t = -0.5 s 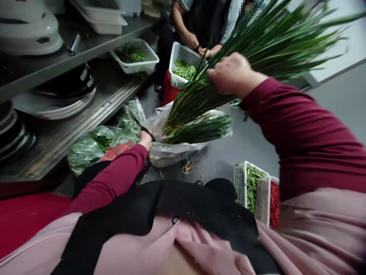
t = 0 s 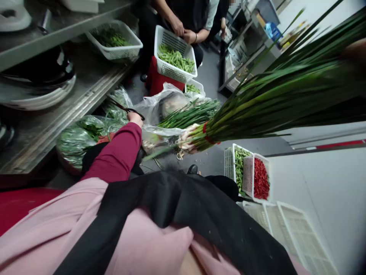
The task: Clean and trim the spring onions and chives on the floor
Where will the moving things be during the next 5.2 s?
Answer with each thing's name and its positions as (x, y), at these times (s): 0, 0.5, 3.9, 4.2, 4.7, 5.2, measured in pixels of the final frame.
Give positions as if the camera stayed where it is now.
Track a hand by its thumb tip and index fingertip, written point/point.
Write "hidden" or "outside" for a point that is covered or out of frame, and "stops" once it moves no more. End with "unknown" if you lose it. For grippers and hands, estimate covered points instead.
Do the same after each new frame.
black scissors: hidden (135, 111) (145, 150) (150, 153) (144, 157) (145, 159)
spring onion bundle with red band: (198, 109) (200, 140) (158, 139) (157, 139) (155, 140) (154, 140)
clear plastic bag: hidden (154, 126) (160, 106) stops

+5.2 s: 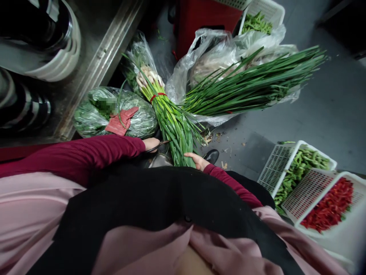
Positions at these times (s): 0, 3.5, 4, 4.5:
black scissors: (160, 144) (173, 135) (173, 137) (182, 136)
spring onion bundle with red band: (173, 122) (170, 116) (169, 117) (170, 113)
left hand: (158, 149)/(157, 150) (171, 145)/(168, 147) (173, 143)/(167, 144) (181, 143)/(177, 144)
right hand: (185, 156)/(181, 159) (184, 156)/(186, 151) stops

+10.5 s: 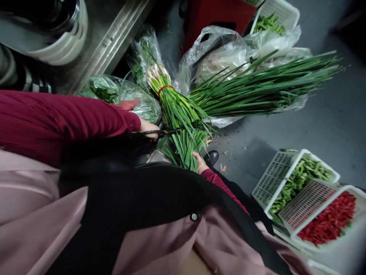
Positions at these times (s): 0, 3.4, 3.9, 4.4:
black scissors: (167, 131) hidden (168, 141) (174, 140)
right hand: (191, 153)/(189, 154) (188, 162)/(190, 155) stops

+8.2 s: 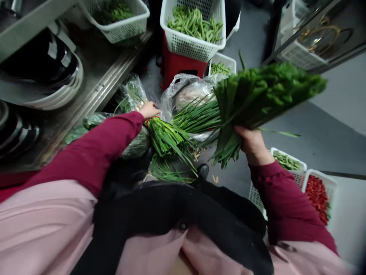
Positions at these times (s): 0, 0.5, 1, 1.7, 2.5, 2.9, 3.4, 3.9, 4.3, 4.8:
bunch of cut green leaves: (252, 103) (182, 99) (177, 113) (170, 105) (175, 102) (170, 96) stops
clear plastic bag: (170, 98) (161, 100) (152, 101) (157, 96) (154, 94) stops
handful of loose spring onions: hidden hidden hidden hidden hidden (209, 116) (210, 110) (207, 107) (206, 115) (205, 108)
right hand: (234, 125)/(233, 114) (187, 105)/(188, 94) (182, 113)/(178, 109) (165, 101)/(168, 102) (188, 110)/(188, 108) (193, 118)/(200, 110) (194, 115)/(194, 109) (195, 114)/(195, 110) (190, 123)/(192, 120) (185, 113)/(187, 110)

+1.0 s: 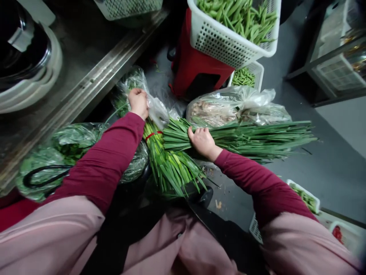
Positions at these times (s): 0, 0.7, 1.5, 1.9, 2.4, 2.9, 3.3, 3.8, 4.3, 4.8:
bunch of cut green leaves: (189, 136) (180, 119) (187, 117) (182, 107) (183, 110) stops
clear plastic bag: (157, 111) (166, 114) (162, 106) stops
handful of loose spring onions: hidden hidden hidden (228, 141) (230, 134) (227, 131) (222, 138) (224, 129) (300, 128) outside
left hand: (144, 90)/(142, 92) (157, 113)/(158, 110) (163, 115)/(170, 106) (179, 122)/(184, 113) (173, 128)/(179, 117) (171, 132)/(175, 128) (188, 161)/(189, 150) (177, 170)/(173, 164) (182, 170)/(184, 164) (256, 248)/(246, 195)
right hand: (194, 135)/(190, 127) (173, 113)/(177, 113) (201, 128)/(201, 125) (207, 139)/(216, 130) (209, 137)/(209, 128) (211, 137)/(210, 130) (201, 144)/(203, 138) (197, 132)/(200, 126) (266, 136)/(273, 124) outside

